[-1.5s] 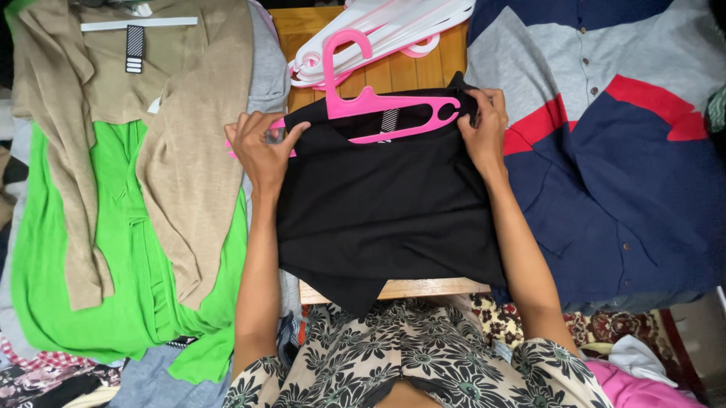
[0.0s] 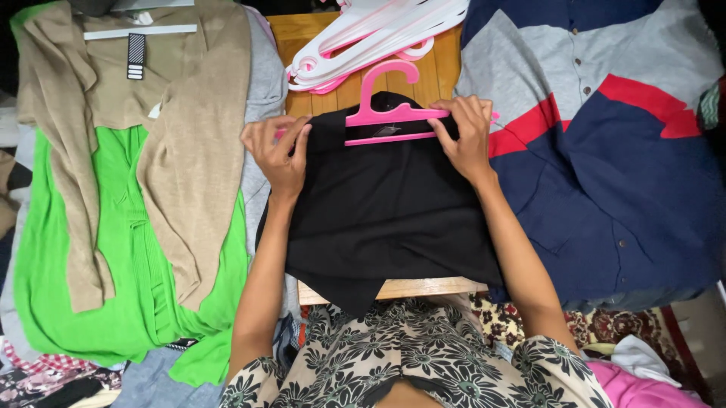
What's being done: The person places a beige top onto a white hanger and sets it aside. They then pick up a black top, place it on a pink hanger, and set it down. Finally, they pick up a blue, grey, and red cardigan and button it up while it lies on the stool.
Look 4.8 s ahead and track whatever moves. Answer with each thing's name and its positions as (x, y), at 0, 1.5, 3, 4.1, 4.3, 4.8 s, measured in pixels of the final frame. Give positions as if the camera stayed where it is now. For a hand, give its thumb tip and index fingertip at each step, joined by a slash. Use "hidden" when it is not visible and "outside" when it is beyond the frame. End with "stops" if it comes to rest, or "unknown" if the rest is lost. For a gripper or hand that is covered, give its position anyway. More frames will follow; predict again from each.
black sleeveless top: (383, 213) (364, 168) (347, 150) (143, 204) (171, 170) (179, 102)
pink plastic hanger: (383, 117) (263, 51) (255, 60) (77, 126) (121, 97) (132, 35)
left hand: (311, 124)/(311, 119) (216, 115)/(205, 114) (209, 126)/(202, 128) outside (32, 102)/outside (69, 39)/(40, 32)
right hand: (429, 119)/(432, 108) (425, 141)/(441, 122) (452, 210)/(456, 197) (262, 166)/(264, 151) (249, 125)/(252, 120) (220, 41)/(224, 37)

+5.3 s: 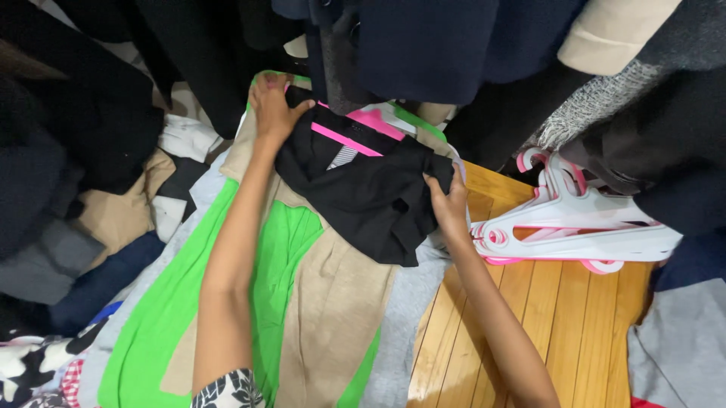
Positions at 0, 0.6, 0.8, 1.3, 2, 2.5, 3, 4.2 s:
black sleeveless top: (365, 187) (376, 173) (375, 167) (352, 182) (319, 186) (296, 209) (306, 216) (303, 248)
pink plastic hanger: (361, 122) (361, 119) (359, 120) (378, 142) stops
left hand: (312, 102)/(290, 77) (314, 209)/(358, 225) (315, 206)/(356, 215) (258, 240)/(257, 230) (210, 335)/(207, 314) (79, 318)/(96, 304) (99, 291)/(101, 297) (110, 303)/(102, 306)
right hand: (429, 175)/(437, 167) (438, 182)/(438, 165) (427, 206)/(421, 204) (411, 307)/(400, 327) (308, 321)/(312, 282) (349, 333)/(380, 314) (397, 344)/(390, 329) outside

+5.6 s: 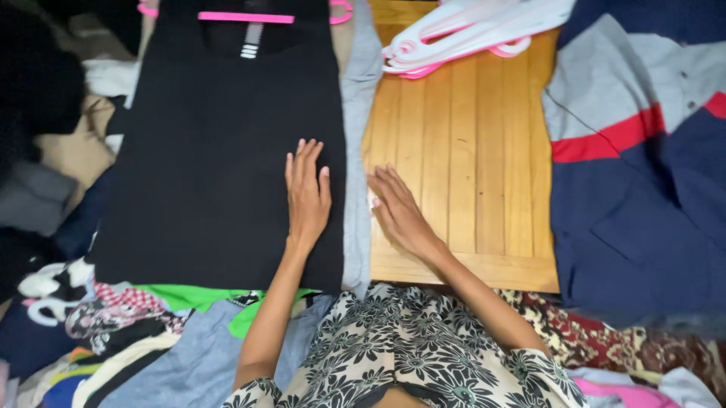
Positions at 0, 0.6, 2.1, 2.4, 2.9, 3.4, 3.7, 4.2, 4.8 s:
navy, grey and red cardigan: (641, 153) (641, 153) (659, 153) (660, 151) (636, 163) (632, 159) (582, 161) (472, 174) (474, 190)
left hand: (326, 169)/(323, 144) (486, 162)/(492, 145) (568, 86)/(560, 86) (543, 85)/(544, 81) (528, 115)/(539, 118) (545, 135)/(552, 128) (492, 122)/(500, 111) (367, 124)/(363, 106) (405, 183)/(387, 193)
right hand: (374, 206)/(366, 179) (560, 166)/(562, 145) outside outside (725, 137)/(722, 149) outside/(725, 143) (684, 153)/(666, 152) (558, 154)/(541, 149) (605, 179)/(616, 203)

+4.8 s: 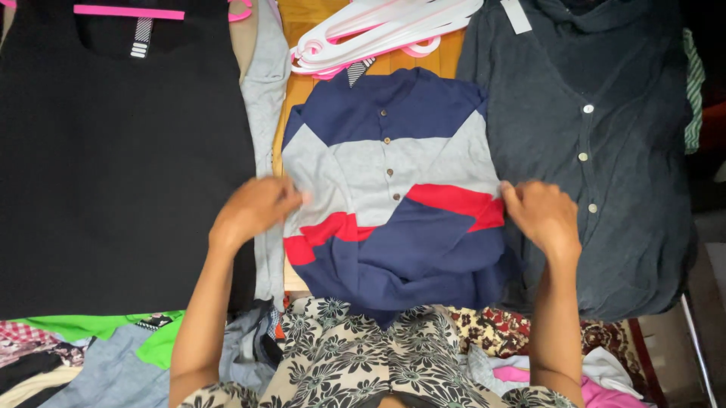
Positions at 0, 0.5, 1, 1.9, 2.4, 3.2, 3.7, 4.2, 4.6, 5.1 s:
navy, grey and red cardigan: (391, 198) (388, 199) (380, 197) (380, 192) (382, 186) (383, 183) (382, 186) (378, 174) stops
left hand: (307, 197)/(293, 207) (312, 114)/(302, 114) (338, 126)/(332, 111) (374, 119)/(369, 114) (376, 114)/(372, 114) (379, 107)/(378, 105) (363, 125)/(361, 114) (367, 118)/(359, 90) (367, 118)/(369, 108) (371, 122)/(368, 122)
right hand: (504, 186)/(518, 207) (442, 145)/(455, 116) (409, 131)/(426, 97) (379, 125)/(378, 111) (377, 119)/(381, 116) (384, 114)/(382, 114) (370, 152)/(374, 112) (376, 112)/(372, 80) (375, 110)/(380, 104) (376, 117)/(382, 118)

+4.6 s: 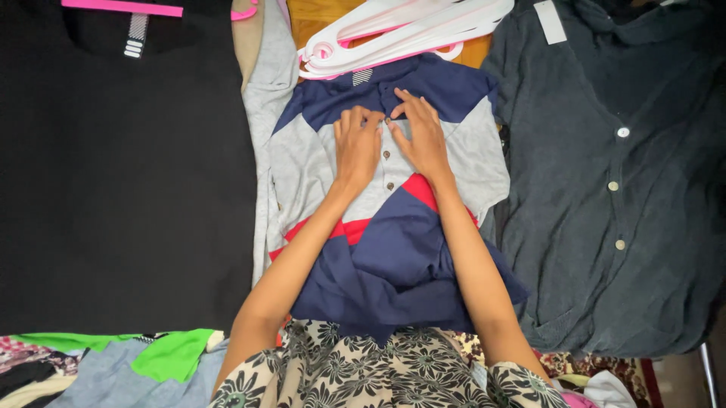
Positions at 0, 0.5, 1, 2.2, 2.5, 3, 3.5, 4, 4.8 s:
left hand: (380, 132)/(382, 121) (383, 138)/(380, 138) (387, 138)/(383, 139) (381, 129)/(380, 128) (382, 129)/(381, 127) (380, 172)/(368, 140) (365, 143)/(375, 128) (379, 149)/(377, 148) (385, 151)/(383, 151)
right hand: (389, 125)/(395, 119) (389, 132)/(396, 133) (391, 131)/(395, 133) (393, 128)/(390, 130) (392, 170)/(406, 137) (382, 169)/(397, 129) (387, 152)/(388, 132) (386, 148)/(393, 149) (389, 149)/(393, 150)

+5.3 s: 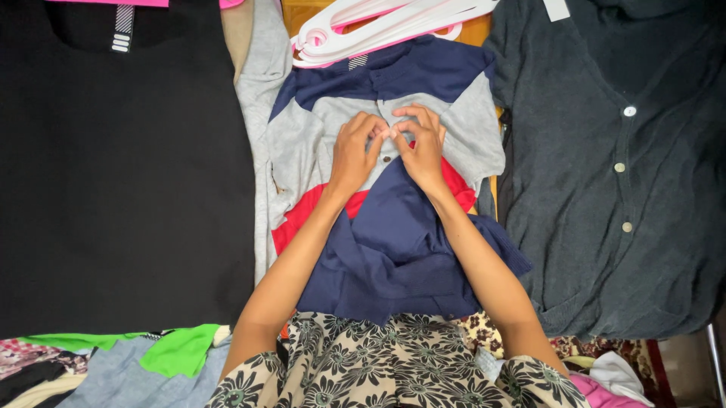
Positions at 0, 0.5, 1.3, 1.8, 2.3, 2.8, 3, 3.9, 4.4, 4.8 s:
left hand: (387, 136)/(388, 134) (387, 131)/(388, 129) (375, 122)/(377, 121) (367, 133)/(374, 116) (381, 159)/(377, 158) (381, 158)/(376, 159) (381, 158)/(377, 159) (381, 153)/(383, 152) (376, 164)/(372, 137) (378, 153)/(370, 123)
right hand: (392, 135)/(392, 137) (392, 133)/(394, 134) (390, 167)/(415, 173) (382, 164)/(384, 151) (388, 159)/(388, 154) (388, 159)/(390, 152) (389, 159)/(393, 152) (386, 177)/(389, 157) (402, 184)/(401, 178) (553, 98)/(561, 99)

